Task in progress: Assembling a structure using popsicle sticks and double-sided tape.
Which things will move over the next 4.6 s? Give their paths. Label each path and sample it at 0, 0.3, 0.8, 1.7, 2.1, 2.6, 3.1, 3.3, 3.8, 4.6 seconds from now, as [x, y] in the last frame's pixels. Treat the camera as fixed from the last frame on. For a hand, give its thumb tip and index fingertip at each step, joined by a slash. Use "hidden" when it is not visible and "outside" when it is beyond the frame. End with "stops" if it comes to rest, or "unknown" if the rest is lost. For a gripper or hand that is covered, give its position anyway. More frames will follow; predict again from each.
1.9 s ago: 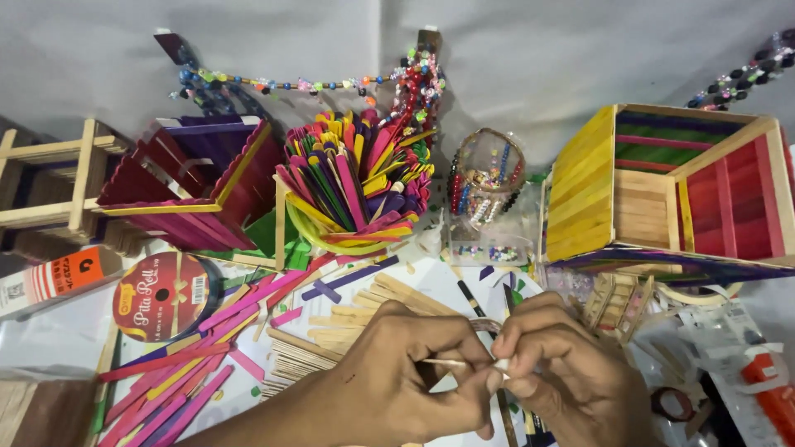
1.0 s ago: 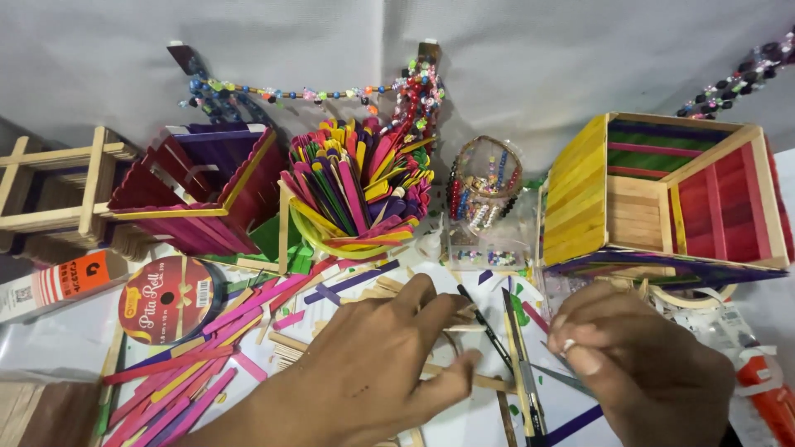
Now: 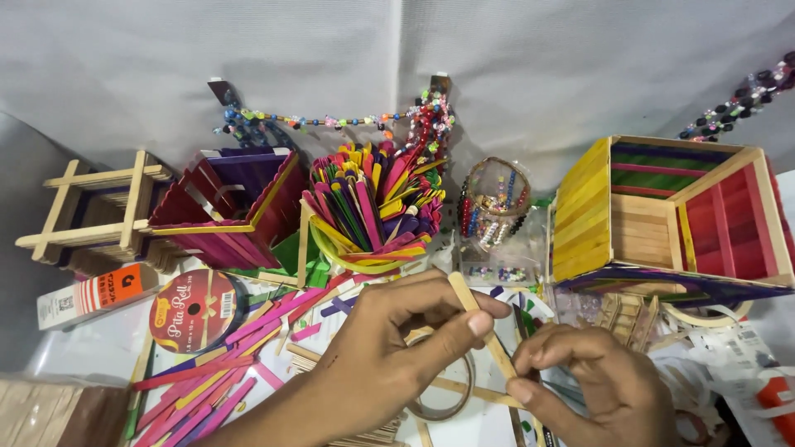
plain wooden popsicle stick: [483, 328] [489, 336] [492, 336] [460, 290] [460, 288] [467, 292] [472, 296] [473, 296] [479, 301] [490, 293]
small piece of white double-sided tape: hidden hidden hidden hidden [510, 350] [507, 356] [503, 360] [502, 362] [500, 371] [511, 362]
left hand: [487, 318]/[506, 308] [489, 338]/[505, 331] [474, 331]/[511, 336] [485, 317]/[480, 342] [482, 318]/[480, 332] [486, 321]/[484, 340] [489, 326]/[490, 346] [491, 325]/[488, 350] [489, 328]/[487, 355] [504, 359]/[515, 337]
right hand: [519, 386]/[538, 364] [527, 381]/[552, 358] [540, 376]/[576, 355] [517, 373]/[517, 358] [527, 356]/[522, 353] [522, 362]/[515, 345] [517, 362]/[531, 344] [516, 368]/[526, 346] [512, 376]/[517, 353] [519, 372]/[519, 348]

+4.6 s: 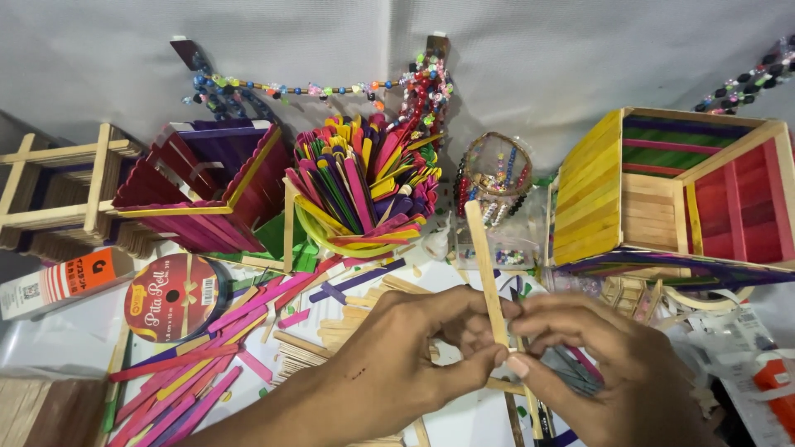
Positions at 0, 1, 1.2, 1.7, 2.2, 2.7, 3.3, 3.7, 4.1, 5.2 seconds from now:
plain wooden popsicle stick: [488, 278] [489, 306] [486, 310] [471, 284] [476, 282] [500, 278] [481, 256] stops
small piece of white double-sided tape: [509, 351] hidden hidden [509, 354] [503, 358] [511, 356] [526, 346] [515, 338] [513, 337] [507, 336]
black-handled scissors: hidden hidden hidden [612, 397] [612, 397] [647, 407] [564, 386] [511, 384] [510, 360] [493, 342]
left hand: [504, 350]/[515, 327] [500, 370]/[493, 351] [499, 372]/[497, 349] [498, 362]/[498, 332] [500, 359]/[476, 364] [503, 361]/[496, 339] [511, 350]/[495, 323] [500, 342]/[484, 317] [510, 342]/[490, 316] [497, 346]/[481, 313]
right hand: [517, 360]/[517, 335] [510, 363]/[508, 366] [513, 360]/[513, 366] [578, 347]/[576, 274] outside/[670, 405] outside/[670, 401] [543, 431]/[554, 375] outside/[543, 351] outside/[523, 362] outside/[509, 396]

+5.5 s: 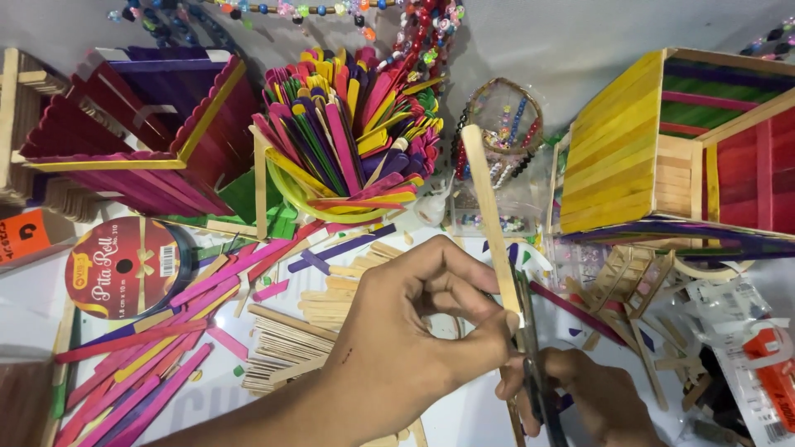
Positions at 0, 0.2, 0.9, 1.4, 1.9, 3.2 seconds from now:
plain wooden popsicle stick: [493, 226] [496, 227] [493, 228] [501, 211] [490, 257] [591, 293]
black-handled scissors: [530, 348] [538, 352] [532, 349] [637, 386] [661, 386] hidden
left hand: [500, 333]/[489, 297] [505, 329]/[492, 298] [511, 328]/[491, 300] [512, 326]/[491, 307] [509, 344]/[477, 337] [547, 366]/[519, 351]
right hand: [535, 429]/[499, 382] [574, 428]/[500, 384] [531, 420]/[514, 379] [634, 378]/[621, 370] [689, 422]/[661, 388] [529, 368]/[532, 338]

